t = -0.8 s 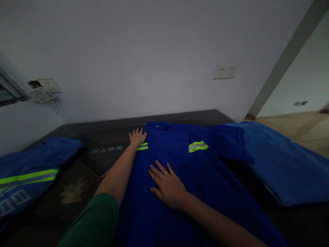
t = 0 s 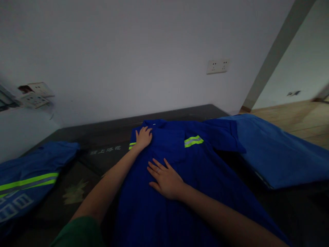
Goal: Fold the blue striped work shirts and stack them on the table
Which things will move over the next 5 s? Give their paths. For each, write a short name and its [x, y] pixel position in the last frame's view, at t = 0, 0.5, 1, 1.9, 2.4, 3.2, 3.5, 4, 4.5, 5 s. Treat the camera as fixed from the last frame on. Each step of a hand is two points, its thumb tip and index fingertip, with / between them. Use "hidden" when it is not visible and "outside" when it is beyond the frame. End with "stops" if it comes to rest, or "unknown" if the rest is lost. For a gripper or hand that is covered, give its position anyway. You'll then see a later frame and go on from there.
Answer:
royal blue striped work shirt: [171, 180] [175, 184] [174, 198] [173, 190] [172, 189] [171, 188] [171, 187] [171, 189] [171, 191] [170, 191]
left hand: [150, 134]/[151, 130] [146, 154]/[151, 150] outside [146, 165]/[150, 162] [146, 162]/[154, 158] [148, 160]/[152, 154] [149, 159]/[152, 156] [152, 161]/[154, 159] [157, 164]/[157, 163] [159, 168]/[160, 156]
right hand: [149, 184]/[146, 169] [151, 178]/[150, 165] [153, 172]/[150, 161] [179, 163]/[176, 161] [157, 167]/[154, 160] [156, 160]/[154, 160] [156, 160]/[153, 160] [171, 170]/[167, 165] [172, 175]/[167, 165] [169, 182]/[167, 166]

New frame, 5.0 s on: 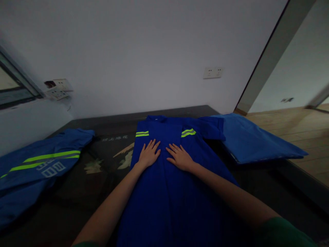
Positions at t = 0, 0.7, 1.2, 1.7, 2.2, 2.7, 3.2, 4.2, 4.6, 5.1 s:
royal blue striped work shirt: [168, 167] [162, 168] [163, 163] [163, 166] [164, 163] [164, 162] [168, 167] [178, 174] [159, 179] [157, 189]
left hand: [160, 150]/[161, 142] [152, 152]/[153, 145] [156, 126]/[153, 121] [157, 125]/[159, 124] [156, 124]/[157, 125] [164, 128]/[162, 124] [203, 142]/[203, 125] [175, 116]/[176, 114] [138, 140]/[138, 137] [132, 142]/[130, 137]
right hand: [167, 159]/[166, 148] [160, 161]/[159, 150] [161, 160]/[160, 150] unknown

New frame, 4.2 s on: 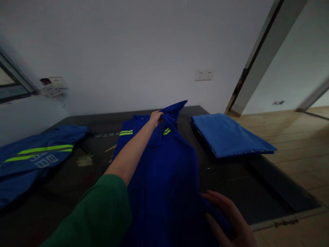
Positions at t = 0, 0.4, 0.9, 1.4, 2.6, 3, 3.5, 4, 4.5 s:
royal blue striped work shirt: [160, 165] [144, 170] [139, 177] [139, 177] [131, 184] [133, 182] [135, 181] [139, 174] [137, 179]
left hand: [164, 115]/[165, 113] [129, 136]/[128, 133] [122, 138]/[121, 133] [116, 145]/[114, 135] outside outside [141, 156]/[152, 148] [136, 137]/[140, 134] [135, 143]/[139, 139]
right hand: [209, 215]/[204, 193] outside/[143, 233] outside/[158, 240] outside outside outside outside unknown

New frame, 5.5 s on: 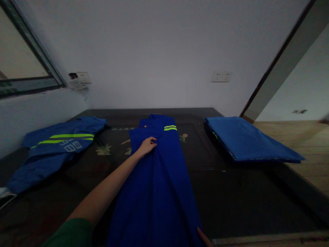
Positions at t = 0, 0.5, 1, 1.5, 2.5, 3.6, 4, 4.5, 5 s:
royal blue striped work shirt: [157, 168] [159, 169] [158, 163] [160, 158] [161, 160] [159, 161] [160, 160] [159, 160] [160, 157]
left hand: [156, 144]/[157, 141] [159, 148]/[160, 143] [164, 143]/[164, 140] [163, 140]/[166, 138] [163, 144]/[165, 140] [155, 148]/[156, 140] [151, 133]/[147, 128] [157, 132]/[158, 127] [165, 132]/[167, 127]

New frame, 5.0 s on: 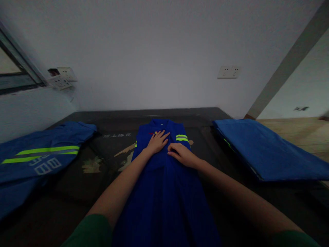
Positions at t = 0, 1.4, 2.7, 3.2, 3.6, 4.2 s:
royal blue striped work shirt: [162, 175] [163, 179] stops
left hand: [168, 140]/[169, 133] [139, 139]/[134, 134] [161, 165]/[164, 154] [168, 175]/[171, 161] stops
right hand: [168, 153]/[169, 154] [167, 157]/[167, 156] [177, 143]/[173, 134] [174, 147]/[175, 139] [167, 151]/[164, 144] [174, 149]/[172, 147]

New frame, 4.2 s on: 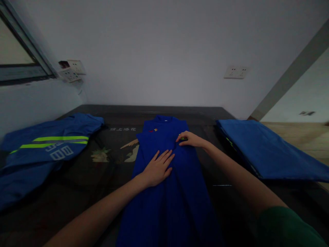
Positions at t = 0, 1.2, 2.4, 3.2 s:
royal blue striped work shirt: [167, 173] [166, 174] [164, 168] [171, 196]
left hand: [172, 169]/[175, 156] [172, 166]/[174, 156] [155, 151]/[156, 142] outside
right hand: [178, 144]/[176, 142] [174, 136]/[172, 131] [165, 134]/[164, 128] outside

